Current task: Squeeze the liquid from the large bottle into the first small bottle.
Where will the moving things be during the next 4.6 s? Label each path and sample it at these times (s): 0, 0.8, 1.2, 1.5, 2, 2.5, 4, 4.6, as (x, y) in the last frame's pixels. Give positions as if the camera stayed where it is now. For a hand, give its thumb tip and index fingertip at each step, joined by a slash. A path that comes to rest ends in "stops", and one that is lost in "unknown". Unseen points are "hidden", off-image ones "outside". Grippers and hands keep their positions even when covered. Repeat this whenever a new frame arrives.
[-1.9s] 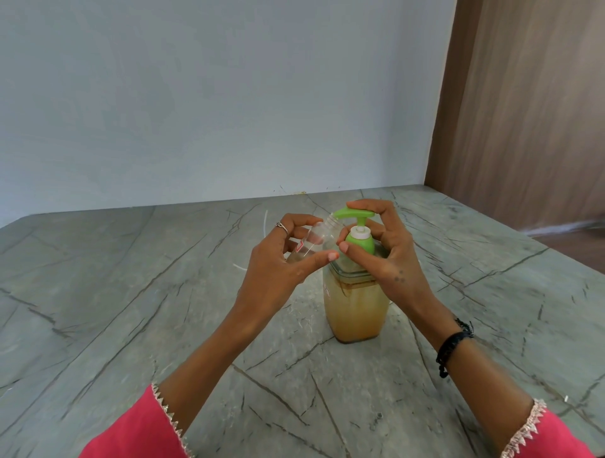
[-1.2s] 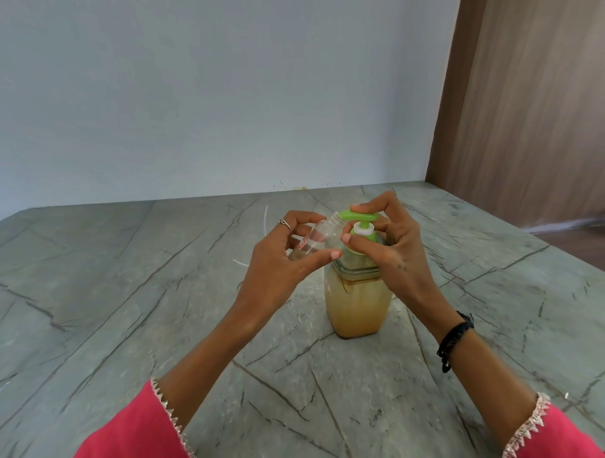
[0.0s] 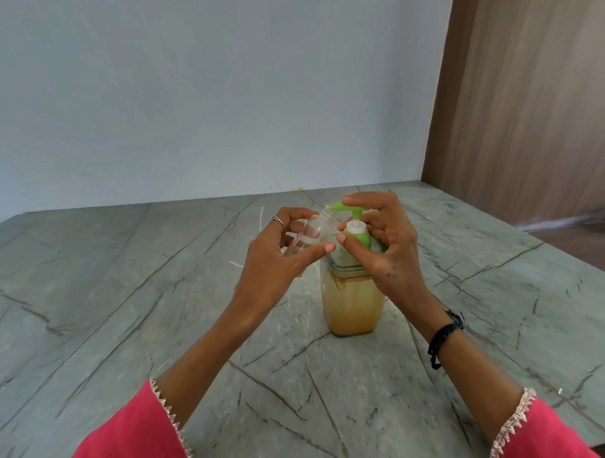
right hand: (336, 229)/(347, 197) (335, 233)/(353, 193) (327, 241)/(345, 197) (333, 232)/(344, 201) (333, 233)/(343, 199) (335, 231)/(344, 206) (334, 231)/(343, 197) (334, 229)/(343, 213)

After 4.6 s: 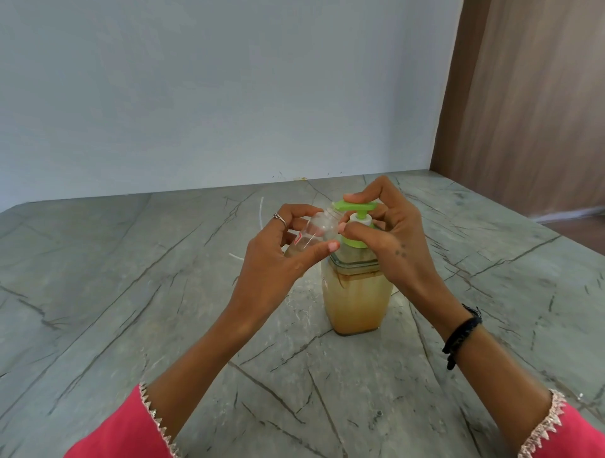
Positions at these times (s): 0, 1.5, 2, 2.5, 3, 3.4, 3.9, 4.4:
right hand: (337, 221)/(346, 204) (341, 187)/(329, 205) (337, 187)/(324, 200) (344, 190)/(329, 198) (358, 209)/(346, 193) (361, 211)/(347, 186) (342, 223)/(350, 196) (343, 222)/(350, 194)

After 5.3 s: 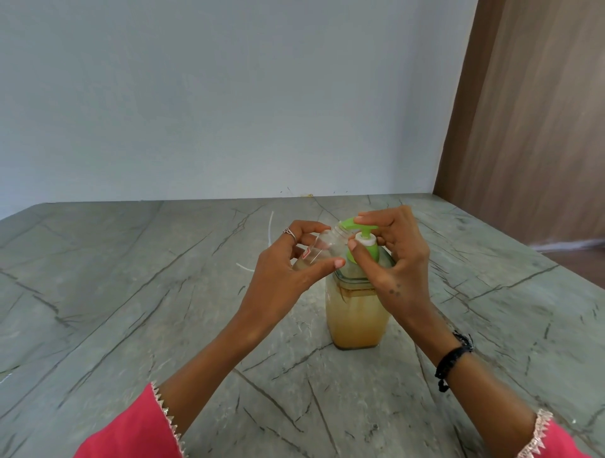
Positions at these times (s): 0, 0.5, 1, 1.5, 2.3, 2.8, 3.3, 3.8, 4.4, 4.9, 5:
right hand: (351, 237)/(358, 218) (351, 236)/(354, 215) (354, 237)/(355, 215) (354, 235)/(355, 219) (346, 250)/(360, 200) (344, 246)/(357, 212) (343, 242)/(354, 213) (343, 245)/(354, 208) (346, 242)/(353, 216) stops

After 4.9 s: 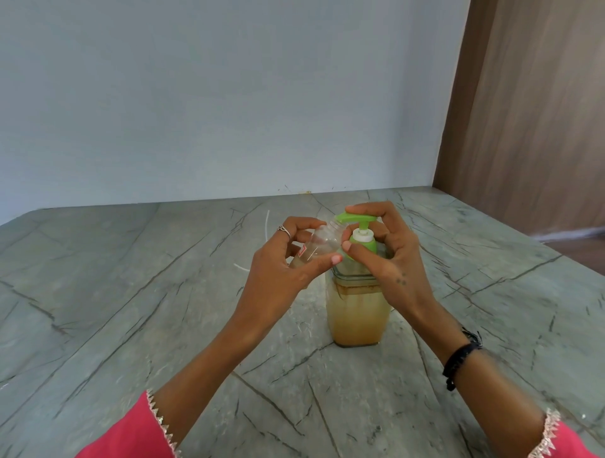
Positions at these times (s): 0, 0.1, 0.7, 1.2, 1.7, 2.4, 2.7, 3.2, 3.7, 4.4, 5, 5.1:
right hand: (342, 240)/(348, 212) (342, 239)/(346, 209) (339, 242)/(350, 212) (340, 243)/(351, 209) (340, 244)/(348, 203) (342, 242)/(351, 222) (343, 245)/(344, 218) (339, 244)/(351, 202) (340, 241)/(350, 214) (340, 243)/(351, 200) (338, 240)/(351, 209) (339, 240)/(350, 210)

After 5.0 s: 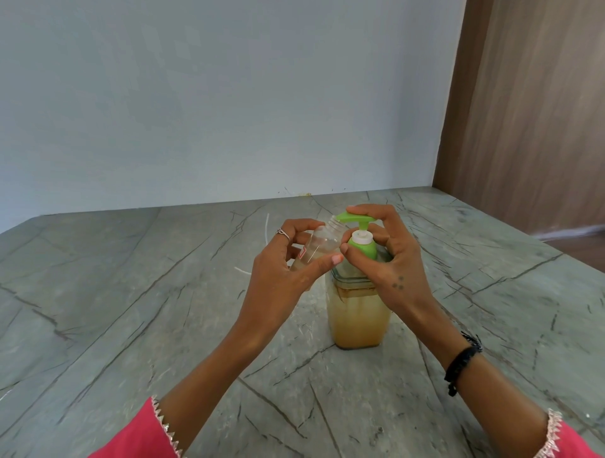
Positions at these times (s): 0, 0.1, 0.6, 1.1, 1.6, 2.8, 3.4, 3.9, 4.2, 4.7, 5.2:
right hand: (337, 242)/(350, 211) (339, 242)/(348, 212) (339, 242)/(349, 209) (341, 242)/(345, 212) (340, 241)/(347, 220) (342, 241)/(349, 219) (342, 242)/(342, 217) (340, 240)/(348, 219) (339, 238)/(345, 218) (332, 246)/(348, 208) (337, 244)/(348, 225)

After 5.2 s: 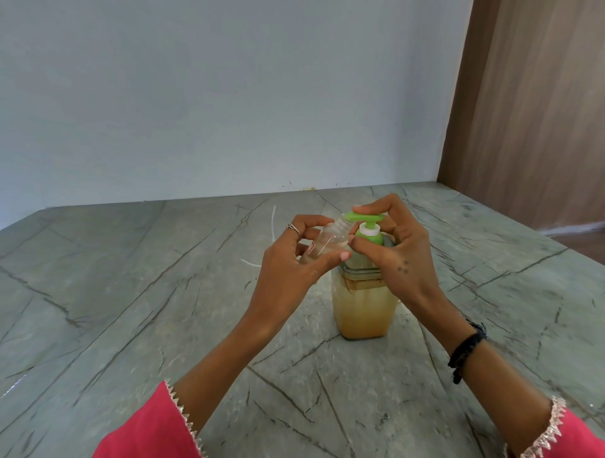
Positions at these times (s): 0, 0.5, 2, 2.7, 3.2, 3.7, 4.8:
right hand: (345, 236)/(356, 216) (343, 237)/(354, 199) (345, 235)/(356, 204) (347, 235)/(356, 202) (339, 243)/(354, 199) (346, 236)/(357, 214) (347, 235)/(356, 209)

